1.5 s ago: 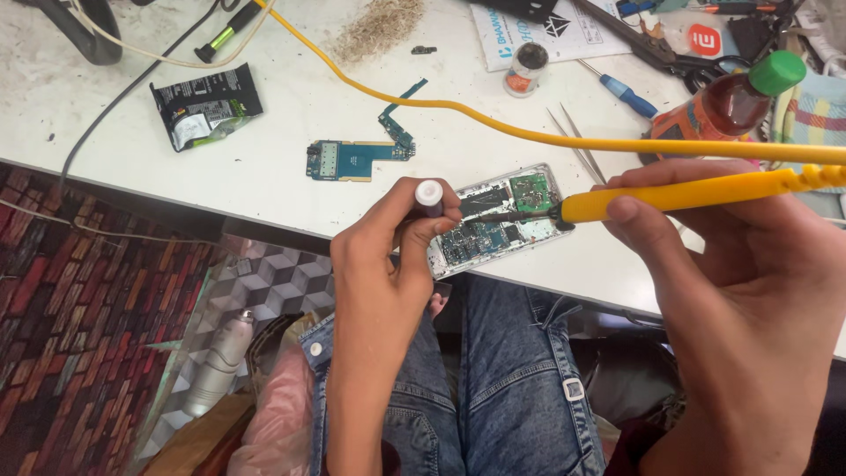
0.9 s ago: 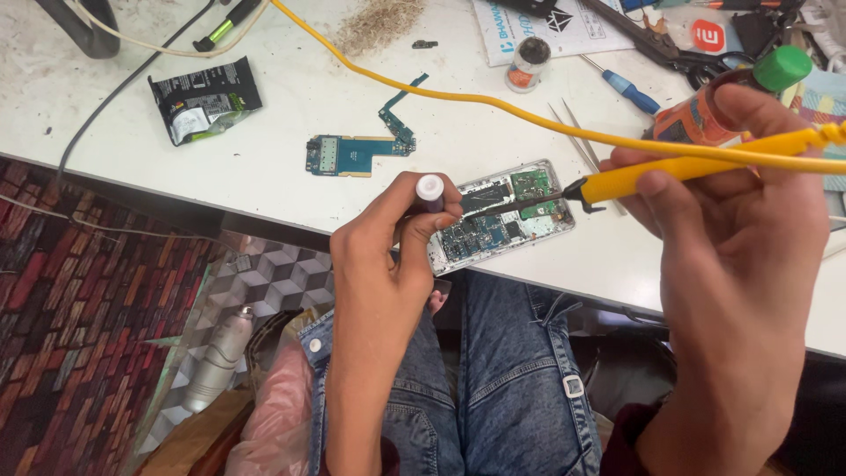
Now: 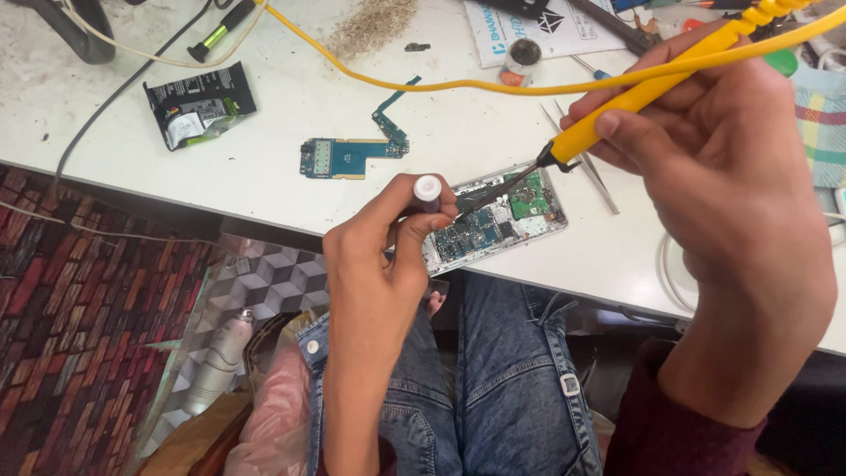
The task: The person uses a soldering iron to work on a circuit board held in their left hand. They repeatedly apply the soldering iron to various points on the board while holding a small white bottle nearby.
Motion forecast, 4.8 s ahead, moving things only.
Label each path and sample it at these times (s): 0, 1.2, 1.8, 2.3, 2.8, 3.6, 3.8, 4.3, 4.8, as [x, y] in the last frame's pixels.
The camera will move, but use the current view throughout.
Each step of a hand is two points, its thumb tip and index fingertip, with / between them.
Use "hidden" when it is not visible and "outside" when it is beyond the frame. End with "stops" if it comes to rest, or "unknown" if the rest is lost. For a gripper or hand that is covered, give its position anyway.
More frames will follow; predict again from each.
yellow soldering iron: [628, 103] [644, 137] [645, 131] [641, 133] [642, 134] [644, 136] stops
right hand: [618, 112]/[638, 69] [608, 155]/[651, 106] [608, 151]/[651, 102] [602, 151]/[636, 104] [607, 151]/[650, 104] [614, 157]/[653, 108] [618, 159]/[658, 106] [616, 159]/[667, 105] [622, 158]/[664, 111]

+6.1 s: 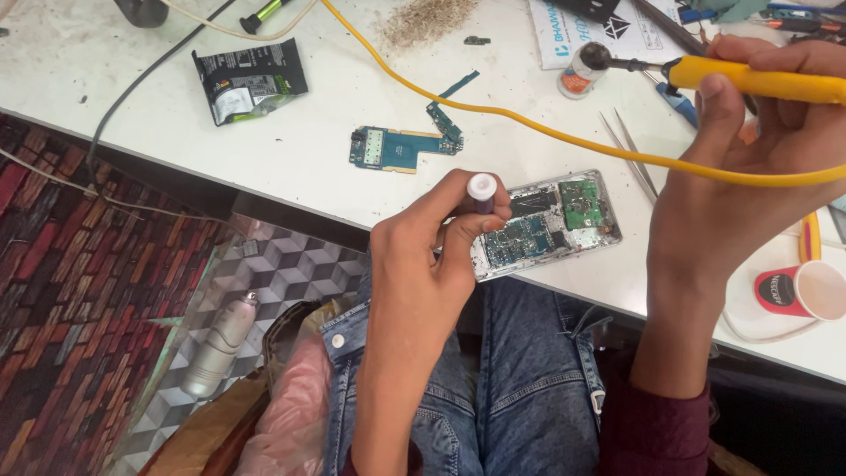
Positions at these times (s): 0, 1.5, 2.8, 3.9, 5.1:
yellow soldering iron: [747, 81] [738, 198] [702, 195] [691, 274] [676, 261]
purple screwdriver with white cap: [482, 193] [460, 190] [470, 199] [419, 275] [456, 248]
left hand: [476, 213]/[492, 196] [454, 209]/[473, 194] [454, 215]/[480, 186] [424, 270]/[445, 247] [448, 245]/[467, 238]
right hand: [719, 108]/[747, 82] [765, 185]/[807, 143] [678, 188]/[757, 156] [656, 260]/[732, 258] [672, 253]/[730, 240]

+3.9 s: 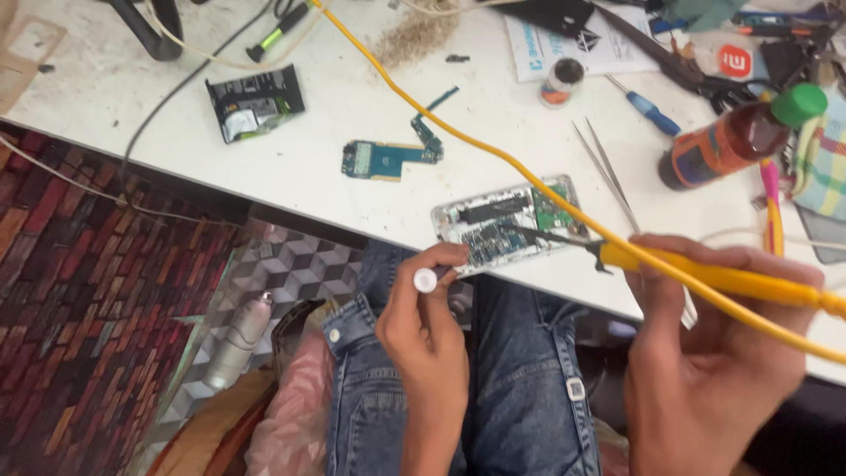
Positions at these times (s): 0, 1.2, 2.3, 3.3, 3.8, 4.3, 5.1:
yellow soldering iron: [681, 270] [668, 257] [671, 253] [661, 256] [664, 255] [657, 255] [691, 213]
purple screwdriver with white cap: [427, 278] [460, 251] [452, 249] [450, 250] [447, 251] stops
left hand: [431, 272]/[450, 250] [452, 248]/[470, 242] [444, 252]/[461, 240] [448, 250]/[463, 243] [444, 249]/[459, 242] [438, 246]/[455, 242] [438, 246]/[453, 239]
right hand: [648, 257]/[719, 253] [664, 250]/[718, 235] [659, 248]/[725, 230] [650, 251]/[717, 233] [648, 255]/[717, 237] [639, 251]/[715, 232] [722, 239]/[747, 222]

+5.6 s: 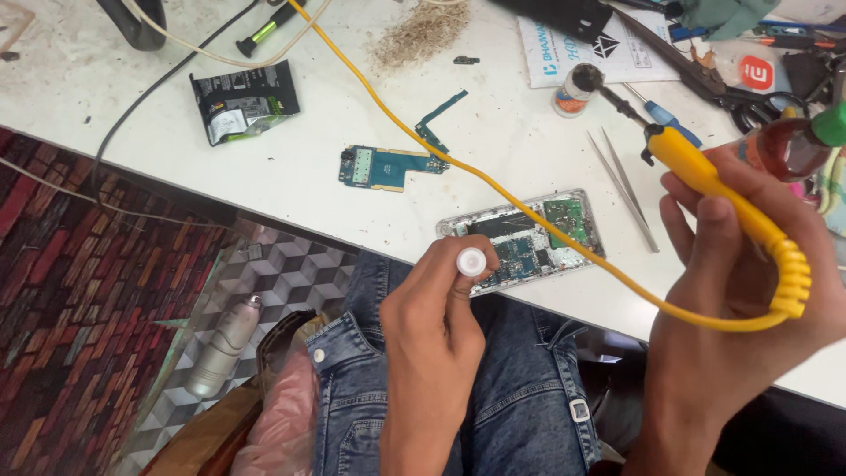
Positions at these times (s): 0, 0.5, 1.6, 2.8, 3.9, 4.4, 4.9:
yellow soldering iron: [701, 175] [746, 87] [595, 24] [613, 49] [691, 42] [642, 56] [657, 55]
purple screwdriver with white cap: [472, 262] [467, 255] [473, 251] [471, 247] [460, 240] stops
small white flux jar with orange label: [578, 90] [578, 90] [573, 87] [531, 129] stops
left hand: [463, 262]/[480, 254] [460, 264]/[476, 248] [465, 256]/[477, 241] [457, 258]/[472, 234] [453, 247]/[463, 229] [455, 248]/[465, 229] [448, 255]/[462, 232]
right hand: [715, 200]/[727, 174] [822, 147]/[769, 127] [560, 104]/[569, 14] [602, 84]/[607, 59] [687, 76]/[668, 46] [685, 81]/[657, 55] [715, 117]/[682, 80]

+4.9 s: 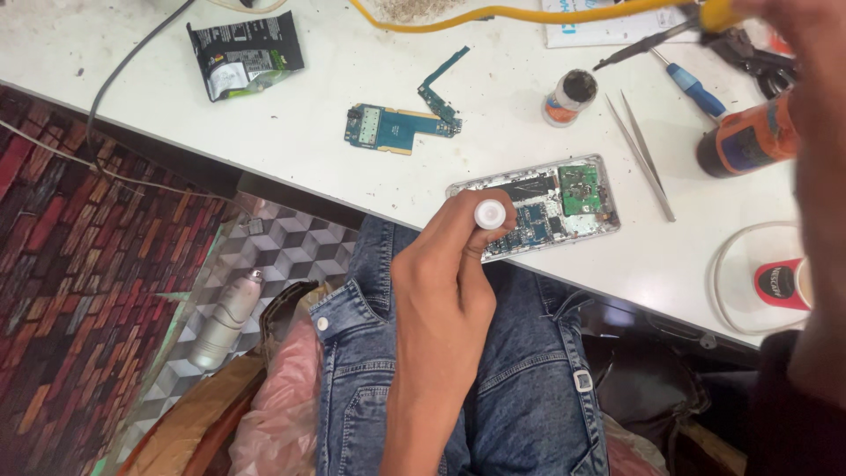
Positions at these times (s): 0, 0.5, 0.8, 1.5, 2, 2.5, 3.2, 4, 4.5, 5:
yellow soldering iron: [716, 13] [736, 222] [724, 209] [686, 200] [678, 202] [673, 218] [680, 218] [672, 216] stops
purple screwdriver with white cap: [490, 216] [480, 220] [478, 213] [476, 206] [475, 205] [473, 207] [468, 204] [465, 205] [463, 206] [457, 206]
left hand: [476, 232]/[492, 208] [477, 218]/[493, 210] [473, 216]/[490, 204] [479, 206]/[490, 202] [476, 204]/[488, 200] [472, 210]/[485, 201] [469, 209]/[483, 196] [467, 205]/[482, 197] stops
right hand: [779, 81]/[742, 42] [782, 236]/[765, 188] [785, 234]/[783, 192] [738, 195]/[732, 162] [715, 172]/[720, 163] [676, 215]/[682, 211] [709, 204]/[748, 181] [680, 199]/[728, 184] [675, 199]/[736, 174] [667, 192]/[696, 191]

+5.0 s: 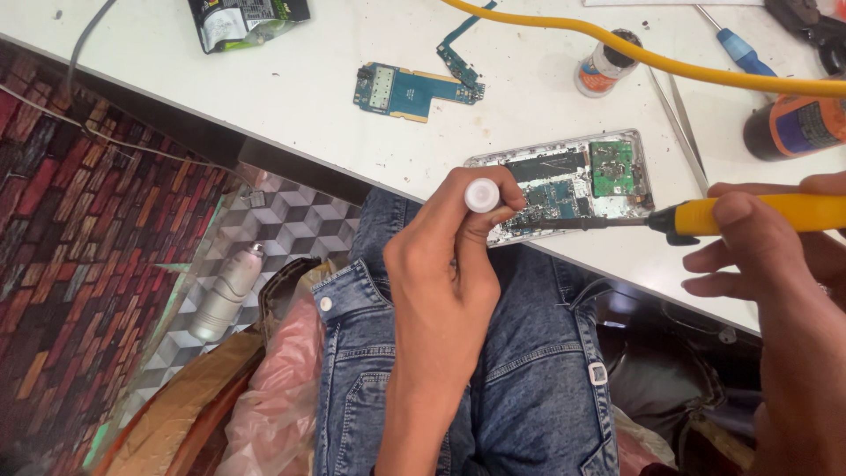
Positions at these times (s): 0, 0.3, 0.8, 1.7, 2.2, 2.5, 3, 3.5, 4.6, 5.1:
yellow soldering iron: [718, 216] [717, 216] [717, 214] [728, 211] [739, 209] [755, 207] [754, 208] [747, 209] [737, 204] [768, 216]
purple screwdriver with white cap: [482, 197] [480, 197] [474, 194] [464, 189] [472, 193] [469, 194] [444, 185] [469, 186] [430, 181] [462, 179]
left hand: [487, 194]/[508, 184] [484, 192]/[504, 185] [481, 189]/[502, 186] [469, 198]/[494, 183] [497, 209]/[435, 117] [466, 205]/[494, 175] [441, 188]/[459, 162] [467, 194]/[479, 149] [432, 186]/[431, 159] [462, 184]/[471, 153]
right hand: [724, 190]/[752, 189] [722, 194]/[778, 184] [714, 196]/[721, 196] [714, 196]/[770, 187] [704, 204]/[793, 177] [714, 199]/[830, 159] [711, 204]/[811, 178] [710, 210]/[815, 185] [706, 204]/[805, 167] [798, 207]/[844, 189]

